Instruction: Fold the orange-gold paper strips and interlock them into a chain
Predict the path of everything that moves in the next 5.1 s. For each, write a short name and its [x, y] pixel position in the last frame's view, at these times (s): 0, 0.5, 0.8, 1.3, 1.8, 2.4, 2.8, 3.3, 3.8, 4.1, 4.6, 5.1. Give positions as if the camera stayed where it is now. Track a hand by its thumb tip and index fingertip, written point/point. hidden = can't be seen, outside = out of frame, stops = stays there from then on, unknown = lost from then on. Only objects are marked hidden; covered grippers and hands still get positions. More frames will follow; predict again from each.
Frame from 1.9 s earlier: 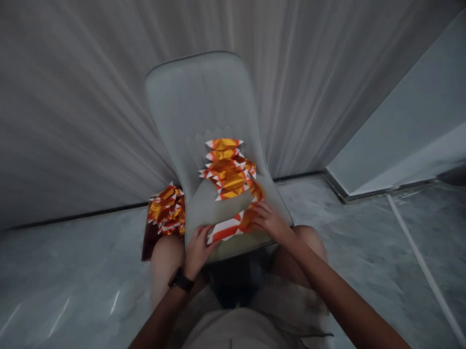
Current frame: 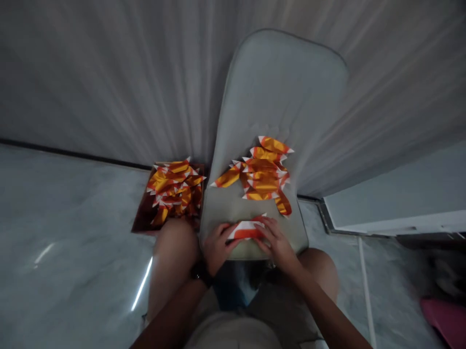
orange-gold paper strip with white tips: [245, 230] [250, 223] [263, 227] [262, 251] [256, 245] [255, 237] [264, 247] [265, 255] [264, 265] [265, 269] [265, 258] [266, 260]
left hand: [238, 237]/[237, 224] [249, 227]/[241, 220] [273, 235]/[261, 219] [274, 242]/[267, 227] [258, 236]/[253, 223] [255, 242]/[255, 242] [261, 237]/[256, 241] [264, 246]/[261, 248] [262, 244]/[259, 245] [262, 244]/[259, 246] [262, 247]/[255, 253] [265, 269]/[256, 276]
right hand: [257, 236]/[253, 224] [264, 236]/[258, 230] [274, 249]/[266, 234] [272, 256]/[266, 240] [266, 254]/[258, 245] [268, 252]/[261, 249] [279, 250]/[268, 249] [276, 244]/[266, 248] [273, 250]/[263, 253] [275, 244]/[262, 249] [275, 256]/[270, 271] [277, 262]/[275, 279]

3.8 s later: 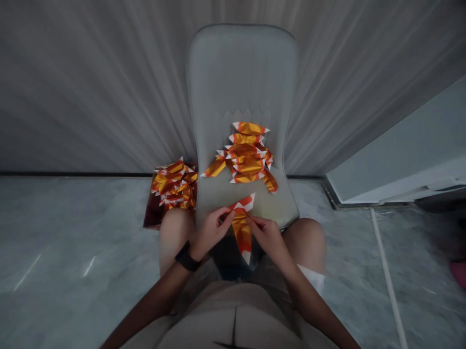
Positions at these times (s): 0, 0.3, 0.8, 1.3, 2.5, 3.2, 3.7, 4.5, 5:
orange-gold paper strip with white tips: [242, 233] [243, 236] [244, 227] [245, 228] [233, 217] [222, 185] [225, 180] stops
left hand: [235, 213]/[236, 217] [235, 213]/[237, 217] [236, 216]/[234, 224] [240, 234]/[236, 242] [230, 226]/[229, 234] [205, 205]/[208, 206] [220, 212]/[215, 205] [223, 214]/[217, 207] [248, 223]/[243, 215]
right hand: [247, 218]/[242, 223] [247, 213]/[240, 220] [249, 222]/[249, 237] [251, 227]/[254, 242] [241, 220]/[241, 232] [224, 190]/[223, 200] [243, 211]/[241, 201] [248, 213]/[249, 204] [251, 227]/[245, 218]

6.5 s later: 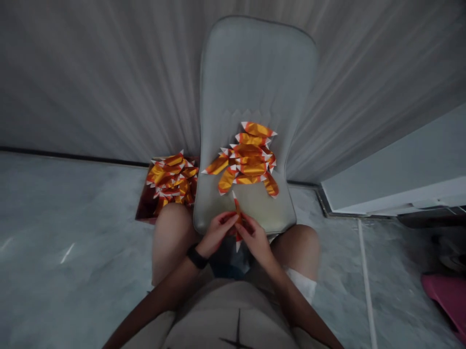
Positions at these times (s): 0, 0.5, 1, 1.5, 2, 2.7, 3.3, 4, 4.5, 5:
orange-gold paper strip with white tips: [237, 221] [236, 219] [242, 221] [245, 225] [247, 228] [241, 217] [244, 214] [286, 181] [284, 186] [284, 186]
left hand: [238, 216]/[239, 214] [236, 218]/[238, 220] [235, 219]/[237, 221] [241, 217]/[241, 220] [242, 217]/[242, 223] [237, 203]/[234, 215] [242, 227]/[240, 235] [238, 227]/[234, 236] [218, 223]/[217, 232] [142, 216]/[147, 217]
right hand: [238, 223]/[239, 211] [237, 222]/[236, 212] [250, 217]/[247, 230] [253, 218]/[245, 222] [254, 214]/[247, 213] [249, 221]/[246, 222] [254, 223]/[250, 231] [296, 186]/[294, 191] [311, 224]/[305, 223] [229, 221]/[228, 223]

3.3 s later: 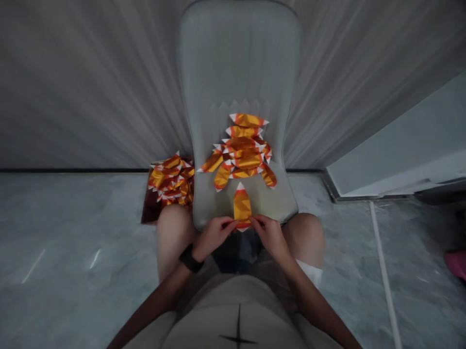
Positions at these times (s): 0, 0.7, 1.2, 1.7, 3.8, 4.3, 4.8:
orange-gold paper strip with white tips: [242, 207] [284, 170] [282, 175] stops
orange-gold folded paper piece: hidden hidden hidden hidden [186, 200] [177, 183] [167, 163]
left hand: [239, 221]/[238, 229] [236, 221]/[233, 231] [214, 220]/[216, 228] [144, 219]/[150, 219] unknown
right hand: [251, 216]/[248, 224] [294, 174]/[293, 179] [311, 212]/[307, 211] [225, 216]/[225, 218] [178, 198]/[181, 198] [171, 184]/[170, 187] [161, 162]/[163, 163]

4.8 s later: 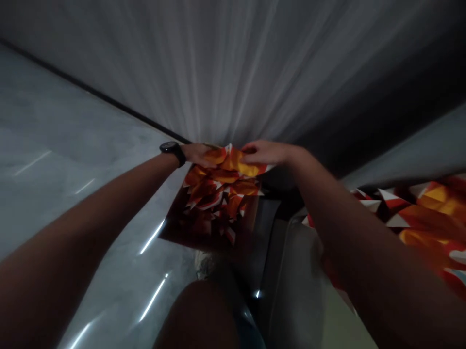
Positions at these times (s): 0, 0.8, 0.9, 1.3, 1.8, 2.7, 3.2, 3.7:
orange-gold folded paper piece: [249, 166] [237, 164] stops
left hand: [221, 154]/[215, 141] [209, 232]/[213, 231] [212, 226]/[214, 226] unknown
right hand: [241, 160]/[238, 159] [234, 169]/[245, 157] [237, 164]/[249, 151] [238, 211]/[234, 199] [237, 249]/[228, 238] [239, 245]/[232, 231] [244, 246]/[235, 232] [245, 246]/[234, 232]

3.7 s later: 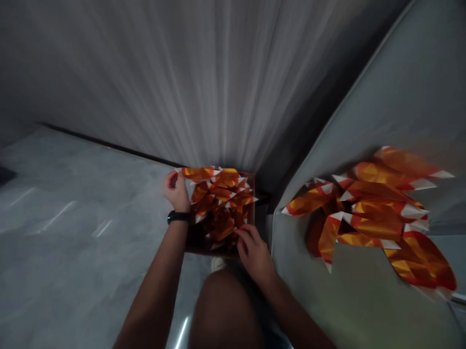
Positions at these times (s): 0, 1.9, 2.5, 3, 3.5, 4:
orange-gold folded paper piece: hidden hidden hidden [208, 239] [211, 237] [434, 338]

